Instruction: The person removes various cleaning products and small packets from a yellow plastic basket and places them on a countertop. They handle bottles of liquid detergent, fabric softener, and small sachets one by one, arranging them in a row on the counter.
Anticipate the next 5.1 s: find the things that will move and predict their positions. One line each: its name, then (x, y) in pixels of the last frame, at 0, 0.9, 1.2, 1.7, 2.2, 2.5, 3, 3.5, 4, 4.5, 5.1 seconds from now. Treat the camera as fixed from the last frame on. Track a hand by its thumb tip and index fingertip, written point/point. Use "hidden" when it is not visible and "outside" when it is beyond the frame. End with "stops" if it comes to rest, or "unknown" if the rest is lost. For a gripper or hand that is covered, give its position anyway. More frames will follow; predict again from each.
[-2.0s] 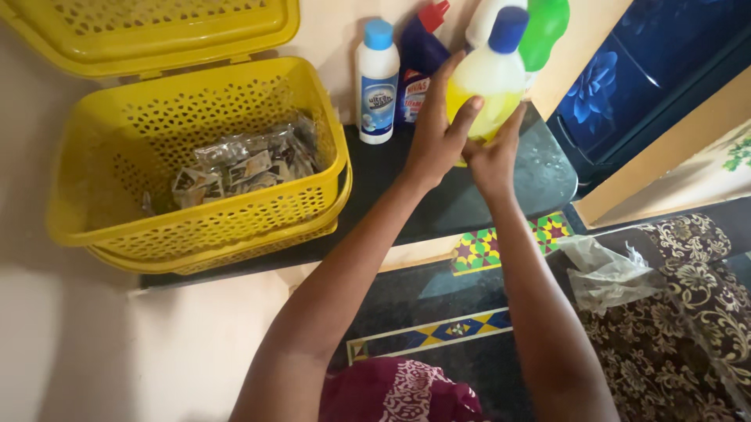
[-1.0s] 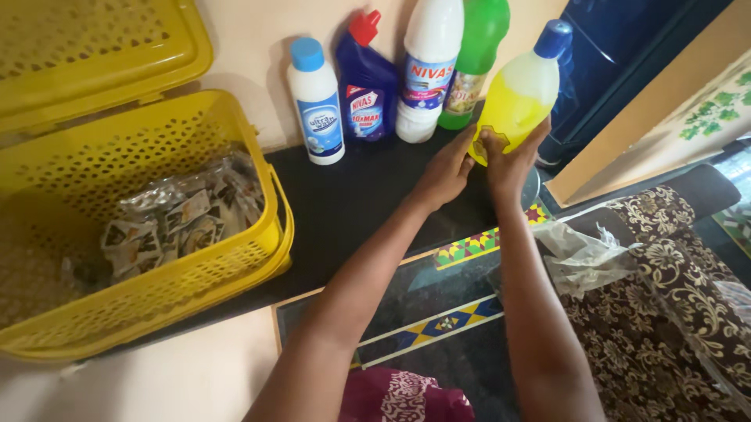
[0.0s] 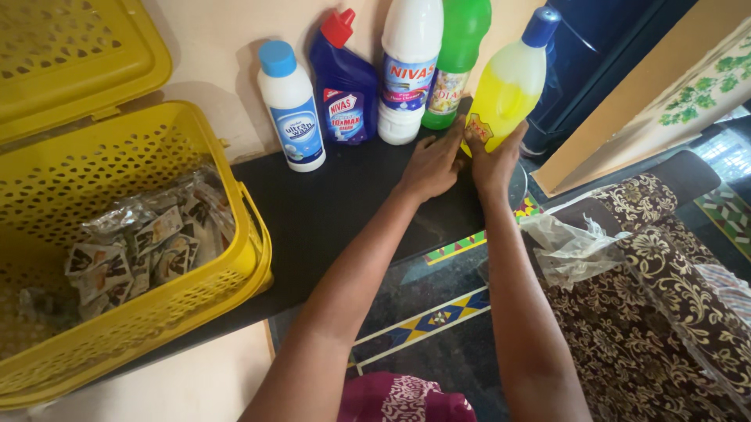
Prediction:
yellow liquid bottle with blue cap: (508, 87) (479, 84) stops
left hand: (458, 164)/(461, 116) (430, 164)/(435, 141) (419, 183)/(425, 165) (303, 164)/(297, 155) (128, 213)/(136, 185) (160, 224)/(165, 208) (178, 208)/(182, 201) (180, 214)/(181, 205) (175, 199)/(170, 193) (166, 196)/(167, 193) (144, 203)/(148, 200)
right hand: (470, 132)/(511, 113) (487, 129)/(519, 116) (477, 139)/(497, 133) (309, 127)/(296, 121) (125, 188)/(98, 166) (146, 217)/(143, 205) (148, 253)/(140, 221) (169, 237)/(184, 205) (161, 246)/(196, 201) (150, 238)/(184, 214) (156, 240)/(181, 213)

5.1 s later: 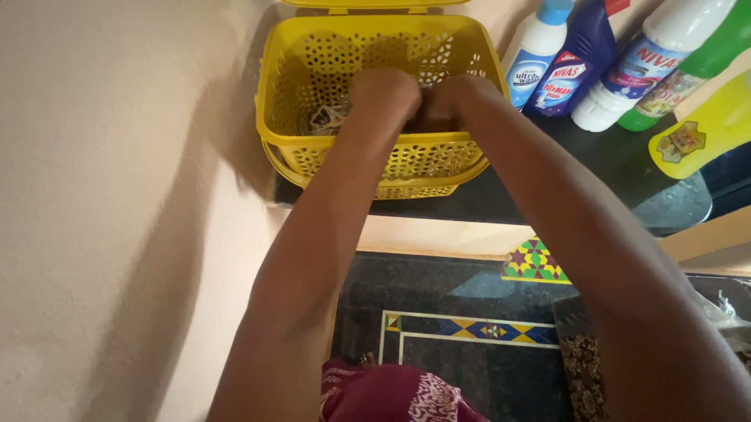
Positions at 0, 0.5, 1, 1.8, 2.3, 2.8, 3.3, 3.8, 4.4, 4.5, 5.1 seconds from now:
red and blue detergent bar: hidden hidden hidden hidden (609, 138) (558, 170) (562, 137) stops
small bunch of silver sachets: hidden hidden hidden hidden hidden (517, 177) (518, 168) (519, 156) stops
large bunch of printed sachets: (339, 115) (339, 115) (339, 115) (339, 115) (339, 115) (339, 115) (339, 115) (339, 115) (339, 115) (339, 115) (403, 137)
left hand: (401, 105)/(398, 105) (406, 109)/(404, 108) (414, 82)/(411, 79) unknown
right hand: (410, 132)/(423, 124) (421, 134)/(431, 123) (426, 126)/(433, 111) (582, 40)/(589, 23) (585, 126)/(595, 117) (554, 158)/(557, 154) (575, 121)/(576, 99) (472, 49)/(472, 37) (422, 119)/(413, 107) (425, 126)/(416, 115) (432, 145)/(422, 136)

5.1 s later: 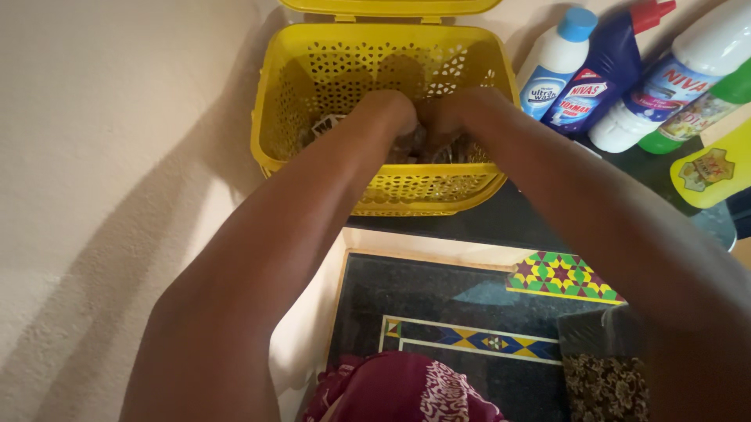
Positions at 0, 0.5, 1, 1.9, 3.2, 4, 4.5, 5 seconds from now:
large bunch of printed sachets: (417, 147) (421, 153) (420, 164) (422, 151) (600, 81) (548, 168) (533, 174) (484, 185)
left hand: (408, 141)/(402, 139) (411, 154)/(407, 151) (408, 163)/(406, 159) (404, 152)/(404, 143) (581, 74)/(579, 58) (539, 155)/(535, 143) (533, 140)/(518, 130) (557, 196)/(551, 152)
right hand: (447, 158)/(437, 147) (456, 170)/(443, 162) (452, 177)/(437, 169) (455, 158)/(436, 148) (668, 69)/(662, 69) (580, 163)/(581, 146) stops

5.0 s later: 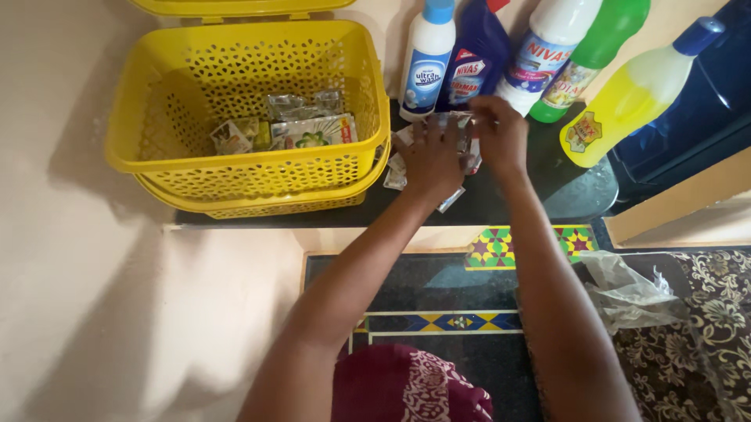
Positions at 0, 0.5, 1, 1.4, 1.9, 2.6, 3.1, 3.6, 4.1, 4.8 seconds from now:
red and blue detergent bar: (472, 150) (469, 128) (471, 125) (474, 121) (501, 128) (530, 140) (530, 143) (531, 133) stops
red and blue detergent bar: hidden hidden hidden (491, 145) (491, 145) (505, 156) (519, 156) (514, 153) (518, 142) (550, 135)
left hand: (467, 157)/(453, 115) (460, 170)/(451, 128) (456, 165)/(447, 122) (457, 149)/(458, 125) (479, 166)/(468, 123) (473, 184)/(483, 155) (471, 179)/(491, 144) (469, 164)/(486, 127) (474, 160)/(480, 127) (474, 150)/(475, 146)
right hand: (483, 122)/(477, 103) (487, 150)/(490, 127) (475, 149)/(483, 123) (469, 148)/(478, 127) (522, 142)/(522, 144) (553, 147)/(547, 150) (540, 154)/(541, 150) (481, 191)/(497, 153) (503, 167)/(512, 153) (552, 142)/(550, 139)

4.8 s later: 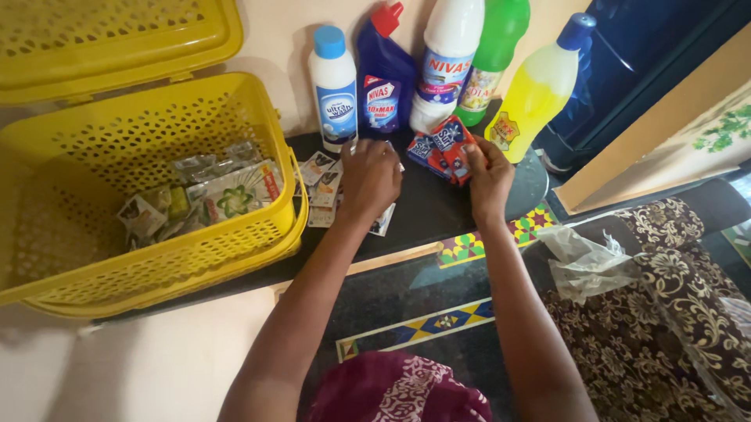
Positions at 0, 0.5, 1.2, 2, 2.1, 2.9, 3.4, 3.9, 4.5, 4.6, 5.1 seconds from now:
red and blue detergent bar: (429, 157) (435, 163) (432, 162) (448, 160) (449, 160) (454, 166) (444, 166) stops
red and blue detergent bar: (455, 149) (446, 151) (437, 149) (452, 148) (453, 148) (459, 152) (455, 153) (426, 148) stops
left hand: (397, 166)/(397, 162) (412, 164)/(419, 137) (414, 167)/(413, 119) (420, 164)/(429, 150) (419, 164)/(428, 149) (444, 180)/(433, 154) (436, 173)/(428, 157) (389, 146)/(394, 140) (372, 167)/(379, 155) (366, 163)/(371, 154) (174, 126)/(188, 108)
right hand: (471, 144)/(470, 140) (455, 152)/(462, 140) (441, 176)/(455, 147) (444, 171)/(470, 151) (440, 171)/(469, 152) (485, 151)/(476, 149) (485, 150)/(478, 146) (473, 155)/(469, 146) (392, 152)/(381, 142) (375, 149)/(362, 135) (209, 102)/(180, 98)

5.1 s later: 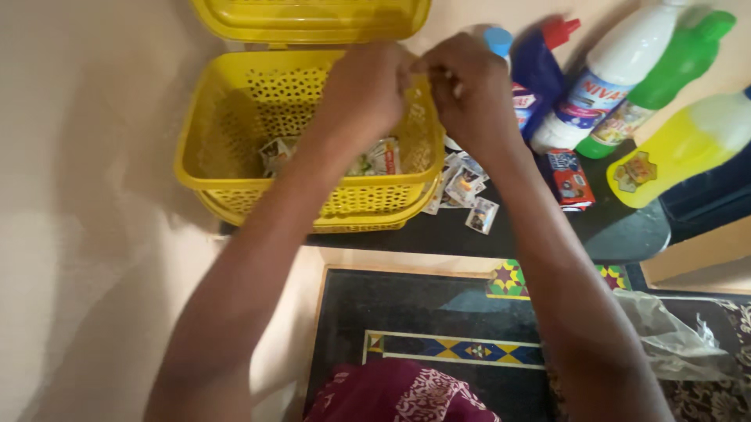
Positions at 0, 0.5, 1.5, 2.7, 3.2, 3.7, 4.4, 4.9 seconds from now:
yellow wrapped soap bar: hidden hidden hidden (352, 146) (353, 47) (554, 40) (527, 156) (503, 162)
yellow wrapped soap bar: hidden hidden hidden (315, 158) (320, 110) (483, 99) (480, 190) (468, 200)
left hand: (398, 91)/(412, 80) (313, 147)/(306, 134) (335, 189)/(329, 177) (332, 159)/(322, 147) (336, 80)/(328, 40) (515, 59)/(502, 38) (501, 160)/(514, 132) (478, 163)/(485, 136)
right hand: (438, 79)/(423, 70) (360, 158)/(351, 133) (361, 200)/(354, 185) (372, 160)/(363, 139) (379, 77)/(373, 33) unknown

